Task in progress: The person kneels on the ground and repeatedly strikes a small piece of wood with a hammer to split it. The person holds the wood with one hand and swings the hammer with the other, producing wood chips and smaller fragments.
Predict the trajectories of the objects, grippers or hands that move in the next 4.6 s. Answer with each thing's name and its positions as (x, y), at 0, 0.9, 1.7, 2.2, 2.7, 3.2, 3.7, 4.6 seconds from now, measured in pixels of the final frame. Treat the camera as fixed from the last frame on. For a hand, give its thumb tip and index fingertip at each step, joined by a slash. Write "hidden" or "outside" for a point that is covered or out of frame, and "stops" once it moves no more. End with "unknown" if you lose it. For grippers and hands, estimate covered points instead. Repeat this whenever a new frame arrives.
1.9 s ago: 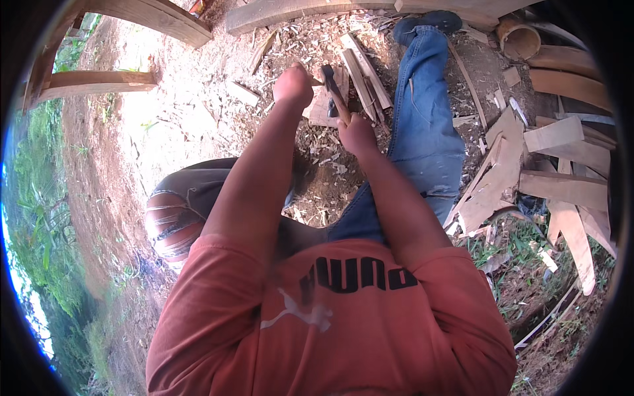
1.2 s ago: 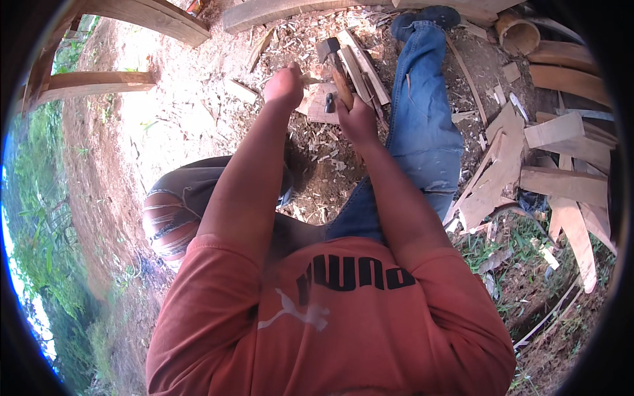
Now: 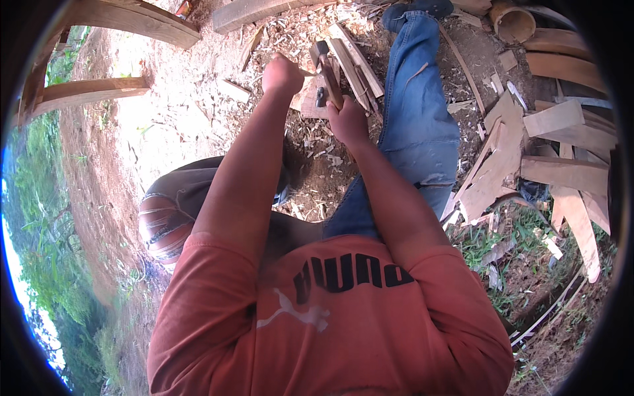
left hand: (297, 71)/(279, 69) (287, 80)/(281, 85) (304, 77)/(289, 69) (292, 77)/(278, 73) (296, 75)/(288, 75) (289, 75)/(288, 74) (295, 76)/(297, 76) (294, 76)/(296, 77)

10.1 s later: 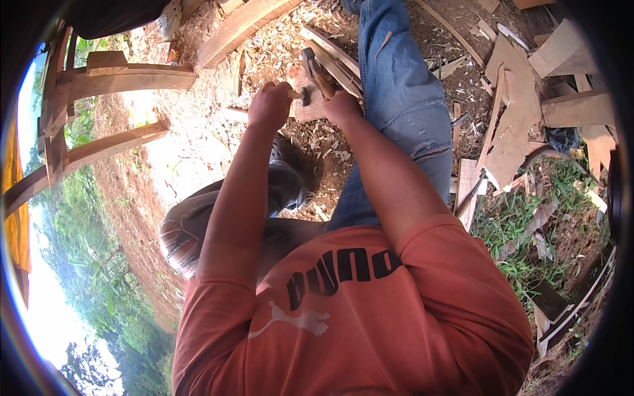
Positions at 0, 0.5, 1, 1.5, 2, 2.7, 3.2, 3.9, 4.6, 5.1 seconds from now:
hatchet with wooden handle: (321, 81) (324, 79) (330, 70) (285, 77) (325, 76) (316, 94) (323, 90) (345, 87) (341, 87) (334, 83)
short pale wooden wedge: (292, 93) (294, 92) (290, 85) (296, 82) (298, 77) (296, 80) (293, 75) (278, 59) (308, 55) (271, 89)
left hand: (287, 97)/(291, 93) (289, 92)/(290, 92) (301, 88)/(289, 89) (306, 89)/(294, 87) (307, 86)/(300, 85) (307, 84)/(299, 83) (304, 83)/(294, 82) (295, 67)/(282, 70) (316, 63)/(300, 59) (268, 84)/(261, 92)
right hand: (324, 102)/(332, 103) (319, 97)/(328, 100) (325, 97)/(334, 103) (304, 118)/(318, 107) (322, 111)/(336, 94) (319, 112)/(335, 102) (317, 111)/(328, 108) (329, 94)/(333, 93) (325, 95)/(329, 92) (320, 91)/(320, 86)

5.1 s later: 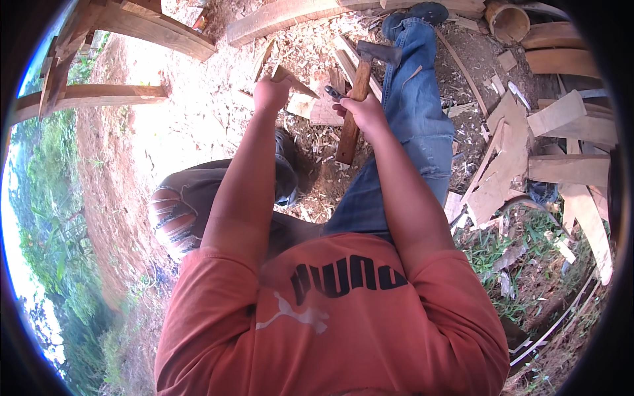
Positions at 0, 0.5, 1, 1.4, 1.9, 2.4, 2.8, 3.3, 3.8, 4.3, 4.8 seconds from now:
hatchet with wooden handle: (358, 96) (360, 98) (362, 94) (366, 90) (372, 83) (385, 86) (355, 116) (354, 114) (363, 86) (360, 91) (358, 115)
short pale wooden wedge: (295, 83) (303, 97) (308, 96) (312, 96) (317, 95) stops
small dark metal hammer head: (334, 94) (334, 93) (345, 81) (359, 72) (372, 67) (375, 89) (335, 128) (323, 120) (326, 120) (326, 120) hidden
long tapered wooden stick: (346, 67) (346, 67) (346, 67) (346, 67) (346, 67) (346, 67) (346, 67) (346, 67) (346, 67) (346, 67) (333, 101)
left hand: (294, 79)/(283, 84) (317, 97)/(299, 98) (332, 80)/(339, 86) (331, 79)/(338, 77) (290, 50)/(274, 35) (274, 136)/(278, 103) (281, 140)/(278, 104) (272, 168)/(277, 122) (263, 177)/(272, 130) (271, 175)/(281, 130) (279, 133)/(281, 97)
right hand: (343, 99)/(343, 95) (349, 97)/(342, 96) (352, 86)/(341, 87) (358, 79)/(345, 77) (359, 76)/(353, 75) (372, 94)/(379, 95) (350, 128)/(357, 124) (347, 129)/(358, 124) (377, 113)/(382, 106) (367, 108)/(375, 99) (345, 120)/(347, 121)

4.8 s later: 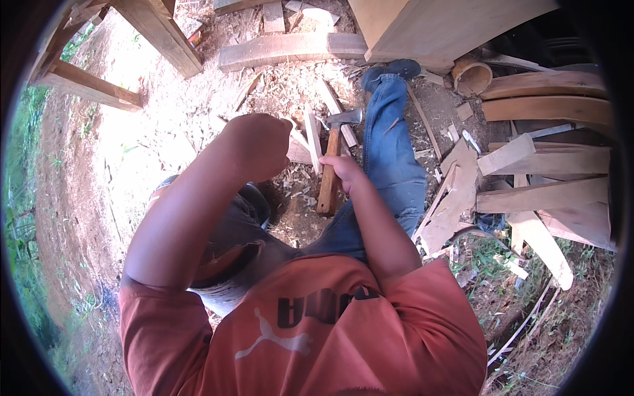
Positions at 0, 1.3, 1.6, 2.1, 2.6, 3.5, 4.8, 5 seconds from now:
hatchet with wooden handle: (332, 156) (325, 182) (317, 172) (312, 194) (320, 149) (316, 166) (322, 150) (326, 153)
long tapered wooden stick: (313, 142) (306, 126) (318, 121) (318, 125) (307, 118) (277, 118) (264, 113) (265, 138)
left hand: (281, 165)/(284, 132) (274, 133)/(284, 114) (278, 124)/(286, 110) (274, 132)/(288, 113) (268, 129)/(280, 110) (269, 124)/(266, 112) (275, 114)/(272, 103) (248, 152)/(253, 126)
right hand: (321, 159)/(320, 160) (328, 199)/(327, 178) (330, 178)/(327, 165) (321, 204)/(333, 199) (338, 161)/(346, 153) (312, 184)/(318, 187) (316, 167)/(316, 170) (318, 170)/(320, 177)

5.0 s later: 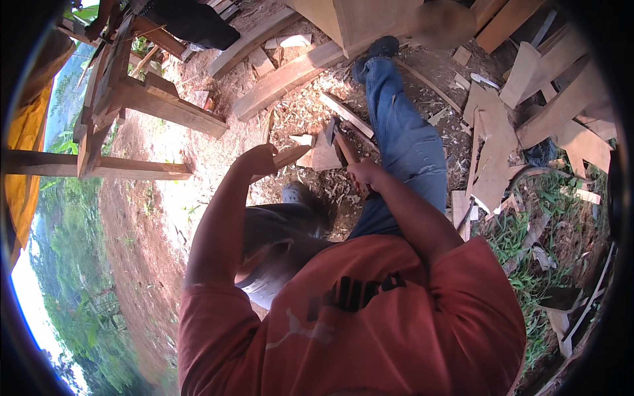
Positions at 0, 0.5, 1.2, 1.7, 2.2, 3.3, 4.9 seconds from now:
hatchet with wooden handle: (347, 151) (347, 156) (337, 150) (331, 149) (330, 142) (329, 134) (328, 133)
long tapered wooden stick: (284, 158) (293, 169) (296, 142) (295, 143) (294, 142) stops
left hand: (276, 174)/(275, 154) (276, 165)/(273, 162) (286, 144)/(280, 141) (284, 145)/(276, 139) (289, 141)/(279, 139) (292, 139)/(282, 139) (288, 137)/(283, 137)
right hand: (346, 169)/(351, 174) (346, 171)/(352, 173) (341, 169)/(348, 169) (336, 169)/(343, 167) (337, 166)/(342, 162) (336, 159)/(343, 157) (332, 159)/(339, 154)

